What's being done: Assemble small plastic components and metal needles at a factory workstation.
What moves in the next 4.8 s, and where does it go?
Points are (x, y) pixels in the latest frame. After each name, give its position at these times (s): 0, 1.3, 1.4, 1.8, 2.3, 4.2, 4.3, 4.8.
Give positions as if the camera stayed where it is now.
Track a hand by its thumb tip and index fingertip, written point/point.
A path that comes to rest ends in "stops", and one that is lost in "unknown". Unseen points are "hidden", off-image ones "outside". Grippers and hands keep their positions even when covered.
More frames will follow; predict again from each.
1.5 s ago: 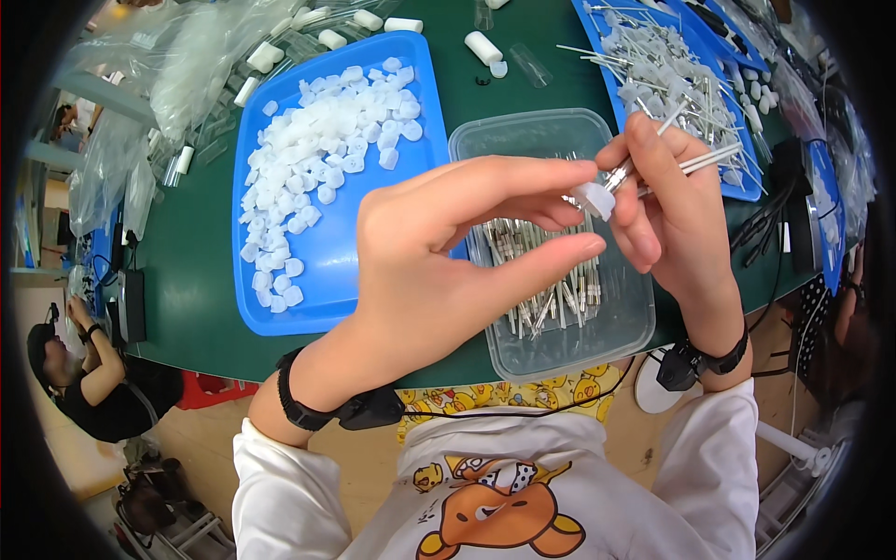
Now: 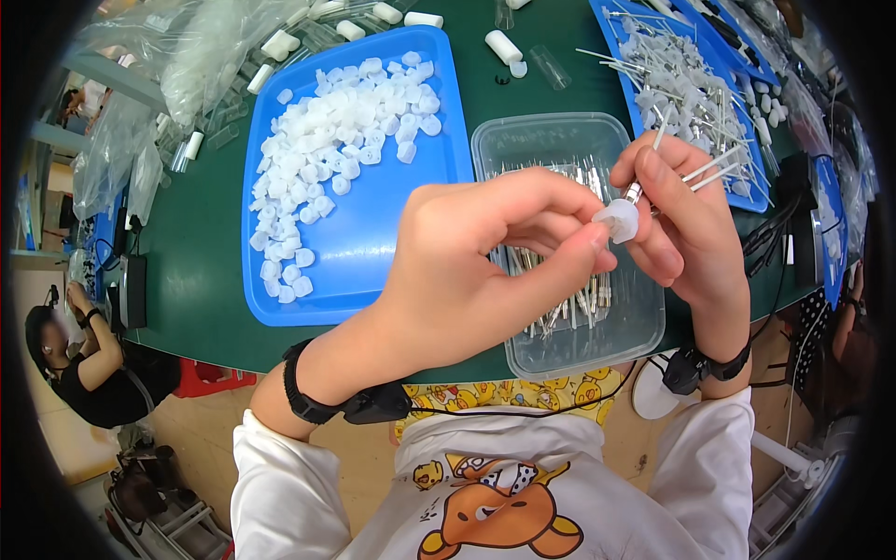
white needle with metal base: (645, 168) (645, 202) (654, 203) (647, 194) (646, 189) hidden hidden hidden
small bunch of white needles: (708, 171) hidden hidden (680, 177) (682, 167) hidden hidden hidden
right hand: (649, 155)/(614, 179) (644, 160)/(630, 226) (646, 157)/(626, 225) (630, 154)/(584, 217) (628, 155)/(585, 219) (665, 145)/(622, 209) (665, 145)/(622, 209) (665, 137)/(624, 206)

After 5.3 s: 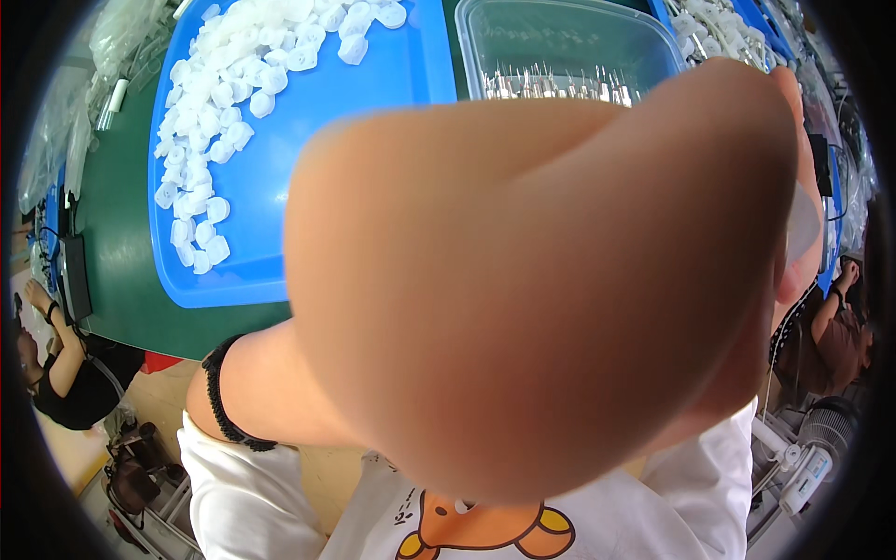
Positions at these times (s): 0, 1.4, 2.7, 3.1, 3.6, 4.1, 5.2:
translucent white plastic cap: hidden hidden (701, 78) (703, 99) (764, 206) (743, 173) (615, 128)
white needle with metal base: hidden hidden (746, 59) (771, 81) (834, 197) (826, 213) (850, 208)
right hand: (764, 63)/(712, 146) (760, 66)/(697, 137) (719, 91)/(693, 45) (741, 72)/(720, 28) (793, 225)/(810, 139) (792, 222)/(794, 177) (853, 221)/(828, 159)

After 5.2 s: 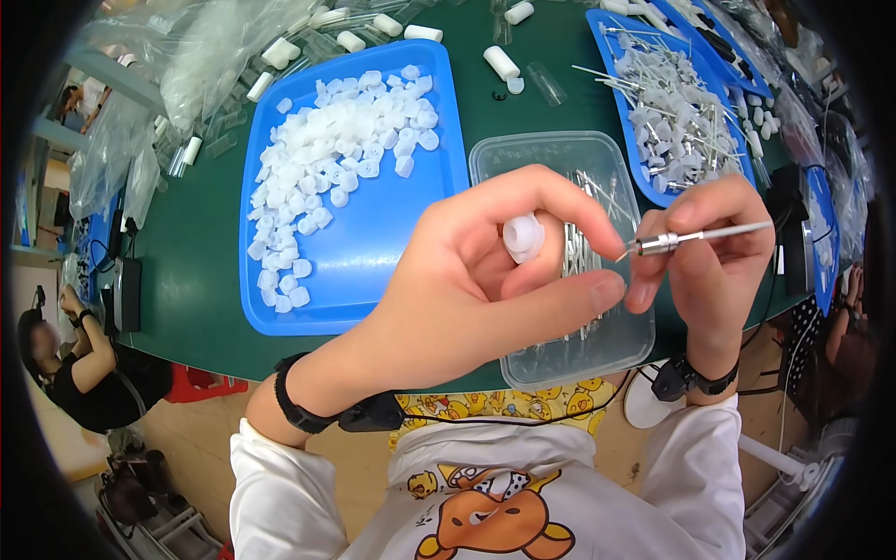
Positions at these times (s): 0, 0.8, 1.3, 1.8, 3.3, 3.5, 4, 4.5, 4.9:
translucent white plastic cap: (522, 237) (509, 251) (504, 246) (495, 224) (512, 230) stops
white needle with metal base: (696, 235) (678, 278) (665, 280) (682, 233) (659, 261) (660, 257) (660, 254) (662, 233) (664, 231)
left hand: (589, 301)/(589, 249) (596, 304)/(585, 251) (581, 289)/(569, 246) (568, 254)/(564, 225) (575, 252)/(570, 228) (578, 258)/(570, 232) (573, 265)/(570, 241) (579, 255)/(575, 232) (568, 239)/(581, 224)
right hand: (689, 244)/(679, 211) (672, 313)/(682, 250) (650, 312)/(674, 253) (672, 244)/(672, 204) (636, 273)/(650, 229) (638, 271)/(649, 227) (635, 266)/(646, 228) (646, 236)/(646, 207) (646, 235)/(650, 202)

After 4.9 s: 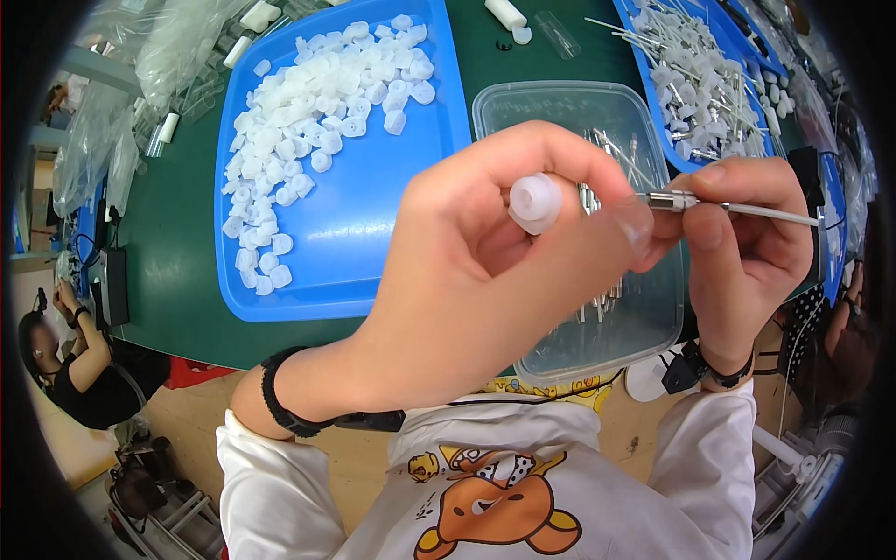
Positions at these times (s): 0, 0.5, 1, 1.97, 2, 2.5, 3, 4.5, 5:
translucent white plastic cap: (535, 202) (548, 214) (596, 175) (674, 221) (677, 225) (681, 242) (680, 243) (680, 250) (689, 265)
white needle with metal base: (722, 206) (734, 194) (761, 212) (774, 282) (776, 285) (775, 301) (772, 314) (777, 306) (783, 316)
left hand: (608, 207)/(622, 188) (613, 214)/(643, 189) (601, 159)/(616, 98) (667, 249)/(651, 144) (667, 254)/(651, 147) (676, 282)/(650, 141) (654, 329)/(650, 172) (642, 344)/(646, 181) (657, 346)/(635, 194)
right hand: (702, 209)/(704, 169) (728, 207)/(709, 161) (756, 222)/(745, 163) (729, 312)/(782, 272) (731, 313)/(784, 273) (714, 325)/(769, 295) (711, 327)/(766, 300) (710, 331)/(761, 298) (700, 352)/(757, 341)

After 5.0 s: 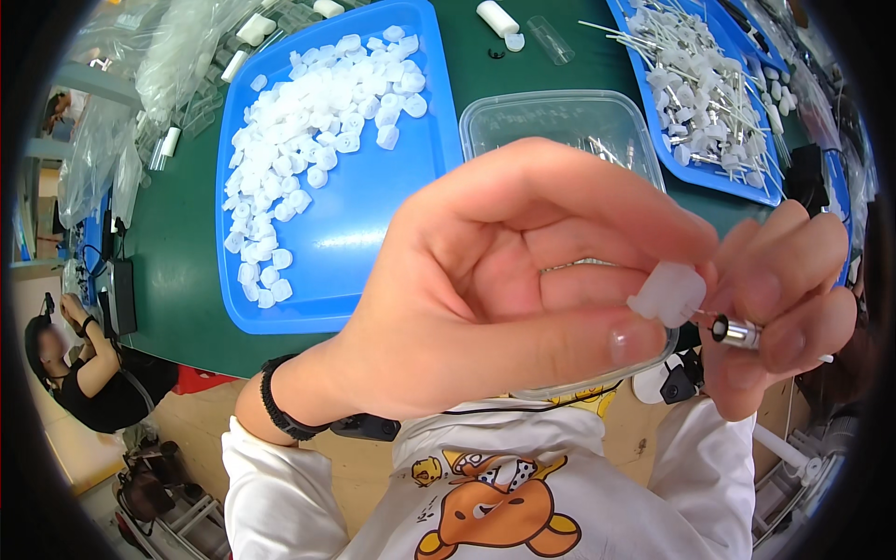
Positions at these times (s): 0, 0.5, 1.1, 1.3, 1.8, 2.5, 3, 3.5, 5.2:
translucent white plastic cap: (668, 294) (660, 292) (628, 281) (631, 274) (610, 238) (563, 225) (565, 284) (570, 313) (588, 220)
white needle with metal base: (773, 342) (748, 348) (777, 274) (781, 238) (757, 197) (713, 199) (702, 238) (695, 274) (788, 231)
left hand: (633, 373)/(610, 221) (623, 372)/(603, 232) (609, 305)/(661, 237) (598, 297)/(658, 235) (595, 251)/(628, 194) (599, 236)/(618, 247) (620, 327)/(616, 313) (606, 374)/(612, 358) (610, 233)/(626, 149)
right hand: (681, 377)/(745, 366) (687, 407)/(742, 389) (774, 289)/(789, 234) (777, 260)/(787, 202) (739, 209)/(757, 159) (723, 191)/(695, 143) (708, 236)/(671, 176) (692, 283)/(661, 227) (795, 250)/(781, 183)

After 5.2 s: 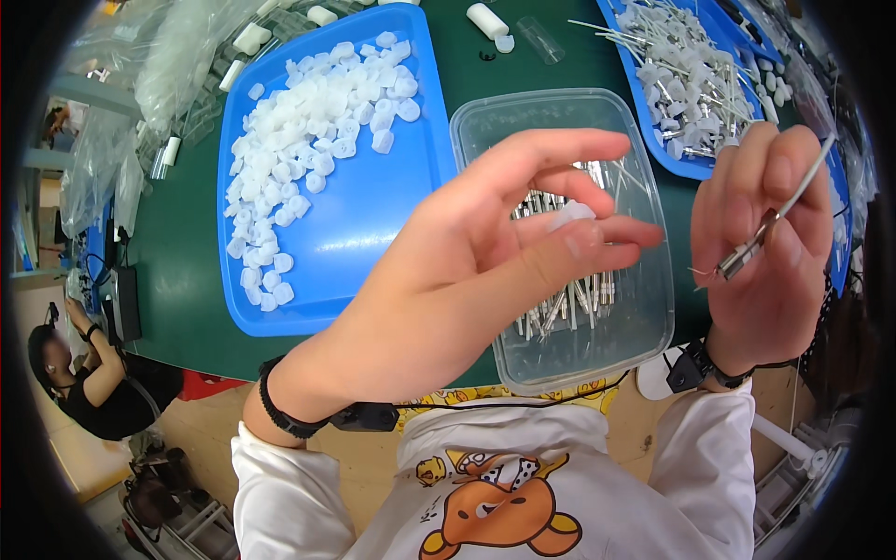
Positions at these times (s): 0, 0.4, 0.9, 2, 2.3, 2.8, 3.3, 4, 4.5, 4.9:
translucent white plastic cap: (571, 217) (600, 255) (597, 254) (626, 244) (631, 250) (628, 246) (628, 250) (629, 255) (630, 268) (630, 277)
white needle with metal base: (774, 218) (770, 210) (758, 184) (761, 306) (756, 309) (748, 313) (745, 325) (742, 315) (738, 328) (740, 336)
left hand: (592, 229)/(608, 145) (625, 273)/(639, 226) (633, 274)/(627, 208) (602, 277)/(603, 162) (606, 305)/(610, 166) (614, 279)/(615, 170) (622, 284)/(613, 169) (632, 280)/(613, 180) (639, 299)/(596, 198) (639, 320)/(587, 210)
right hand: (781, 237)/(765, 171) (776, 217)/(759, 165) (768, 188)/(749, 141) (727, 351)/(837, 267) (719, 343)/(829, 284) (702, 335)/(787, 287) (711, 313)/(774, 336) (700, 334)/(755, 313) (700, 324)/(762, 332) (697, 319)/(763, 341)

